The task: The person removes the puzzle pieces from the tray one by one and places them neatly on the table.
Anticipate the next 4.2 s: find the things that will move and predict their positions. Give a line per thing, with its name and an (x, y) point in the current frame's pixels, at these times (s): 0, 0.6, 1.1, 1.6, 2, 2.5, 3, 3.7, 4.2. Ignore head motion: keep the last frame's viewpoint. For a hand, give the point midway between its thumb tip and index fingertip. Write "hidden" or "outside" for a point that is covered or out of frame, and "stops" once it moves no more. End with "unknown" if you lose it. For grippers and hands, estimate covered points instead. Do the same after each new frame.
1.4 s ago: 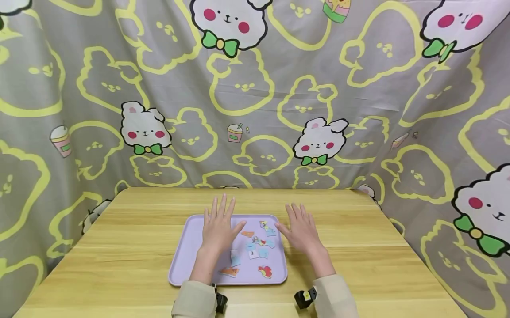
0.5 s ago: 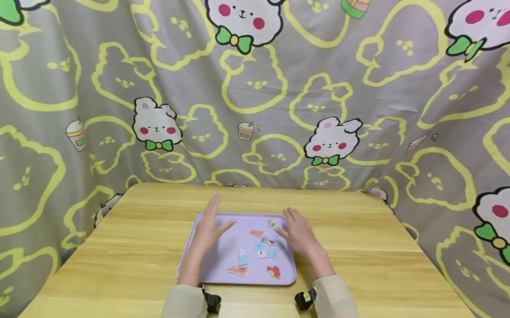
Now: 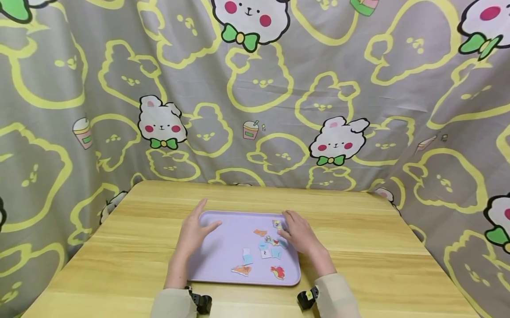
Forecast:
yellow and blue cartoon puzzle piece: (277, 225) (277, 225) (277, 225) (277, 225) (279, 227) (281, 226) (278, 223) (284, 222) (292, 223)
left hand: (211, 211) (198, 222) (198, 232) (197, 235) stops
right hand: (281, 222) (279, 226) (279, 228) (278, 229) (278, 232) (280, 233) (278, 225) (283, 225) (292, 227)

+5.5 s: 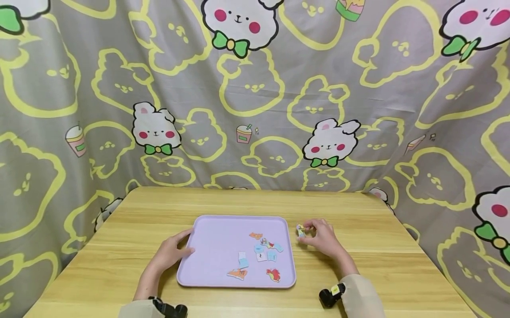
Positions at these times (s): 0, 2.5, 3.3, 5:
long red and blue cartoon puzzle piece: (271, 245) (271, 245) (270, 244) (266, 235)
right hand: (301, 235) (278, 246) (274, 251) (274, 243)

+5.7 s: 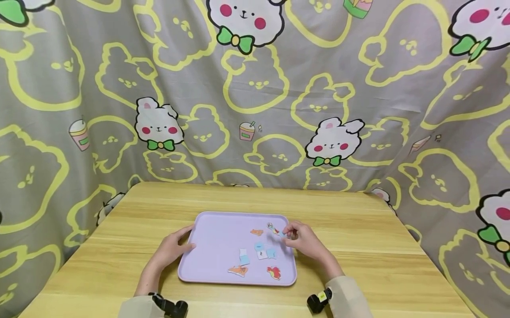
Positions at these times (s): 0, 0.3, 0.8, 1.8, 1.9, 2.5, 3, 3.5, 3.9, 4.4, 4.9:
long red and blue cartoon puzzle piece: (276, 231) (282, 231) (299, 230) (317, 233) stops
right hand: (283, 240) (290, 240) (306, 239) (325, 242) (326, 243) (326, 244) (325, 244) (322, 241) (314, 238) (294, 241) (278, 247)

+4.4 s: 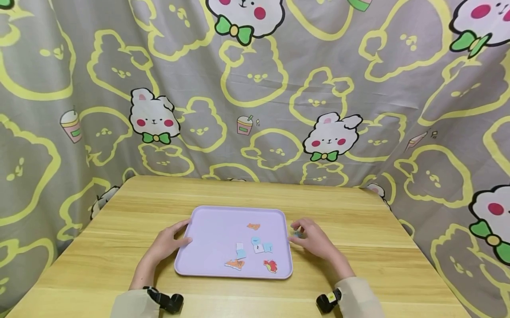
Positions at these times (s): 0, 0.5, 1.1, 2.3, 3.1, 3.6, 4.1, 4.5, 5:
small light blue square puzzle piece: (269, 247) (269, 247) (268, 247) (266, 240) (279, 234) (290, 231) (303, 229) (312, 228) (320, 228)
right hand: (291, 235) (275, 242) (269, 251) (268, 243) (280, 237) (292, 234) (305, 232) (314, 232) (322, 232)

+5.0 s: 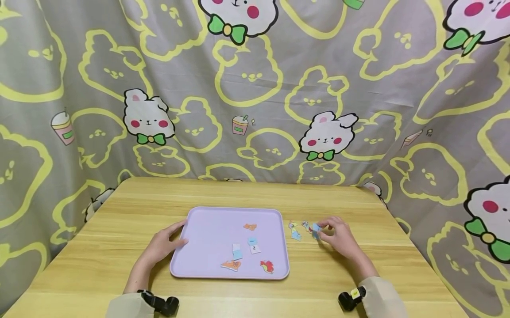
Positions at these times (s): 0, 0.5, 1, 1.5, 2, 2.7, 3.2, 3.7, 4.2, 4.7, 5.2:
red and yellow puzzle piece: (267, 267) (267, 267) (267, 267) (267, 267) (267, 267) (267, 267) (267, 267) (267, 267) (267, 266) (266, 263) (265, 249)
right hand: (319, 231) (327, 232) (327, 233) (326, 233) (323, 233) (300, 240) (281, 252) (270, 265) (268, 270) (268, 268) (265, 255)

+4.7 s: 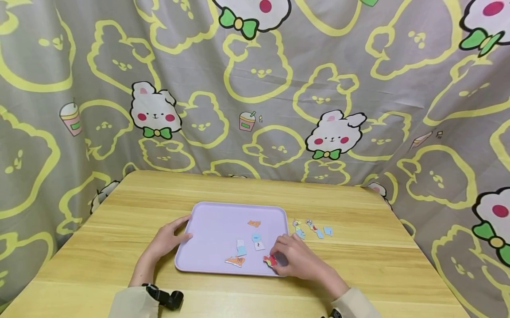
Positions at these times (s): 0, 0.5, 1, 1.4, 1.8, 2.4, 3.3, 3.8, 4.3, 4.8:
red and yellow puzzle piece: (270, 261) (270, 247) (276, 243) (286, 241) (299, 238) (315, 232) (337, 231) (341, 231) stops
right hand: (273, 265) (271, 253) (277, 249) (288, 245) (299, 243) (317, 238) (341, 234) (344, 235) stops

